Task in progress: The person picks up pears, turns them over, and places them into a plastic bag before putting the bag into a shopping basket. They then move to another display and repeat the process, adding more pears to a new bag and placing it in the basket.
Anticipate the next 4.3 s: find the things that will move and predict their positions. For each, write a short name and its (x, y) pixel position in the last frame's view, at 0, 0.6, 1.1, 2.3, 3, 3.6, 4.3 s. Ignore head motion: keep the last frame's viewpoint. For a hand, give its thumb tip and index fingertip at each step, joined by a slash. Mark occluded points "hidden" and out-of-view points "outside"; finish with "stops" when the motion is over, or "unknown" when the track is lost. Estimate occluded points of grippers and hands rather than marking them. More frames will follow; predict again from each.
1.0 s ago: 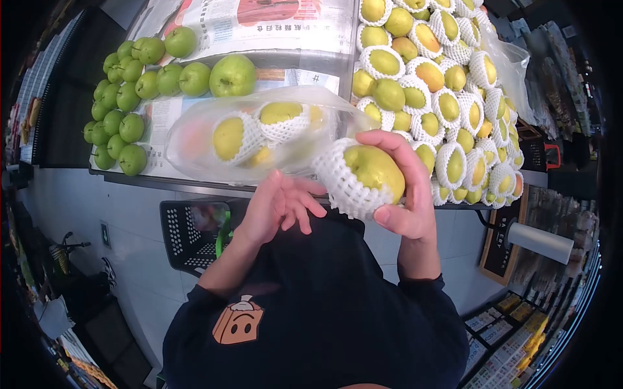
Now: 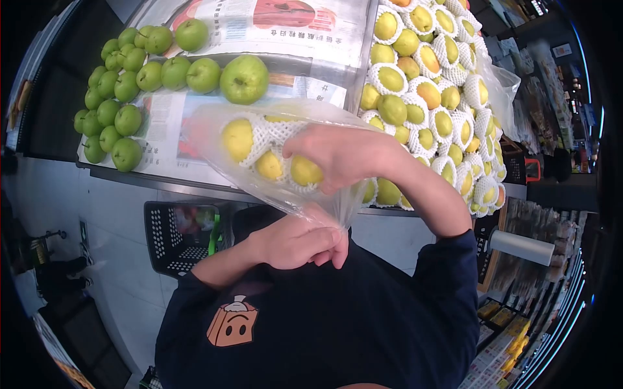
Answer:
yellow-green pear in white foam net: (305, 168) (322, 155) (326, 148) hidden hidden hidden hidden
clear plastic bag of pears: (273, 151) (283, 139) (286, 134) (311, 159) (302, 157) (264, 155) (274, 176)
left hand: (337, 237)/(333, 263) (337, 215)/(339, 241) (271, 192)/(275, 172) (313, 151)/(309, 144) (326, 191)/(332, 142) (314, 182)/(339, 140) (344, 219)/(308, 155)
right hand: (327, 180)/(298, 156) (340, 164)/(318, 135) (328, 170)/(344, 121) (310, 153)/(314, 152) (278, 163)/(282, 156) (285, 194)/(302, 142) (293, 180)/(281, 151)

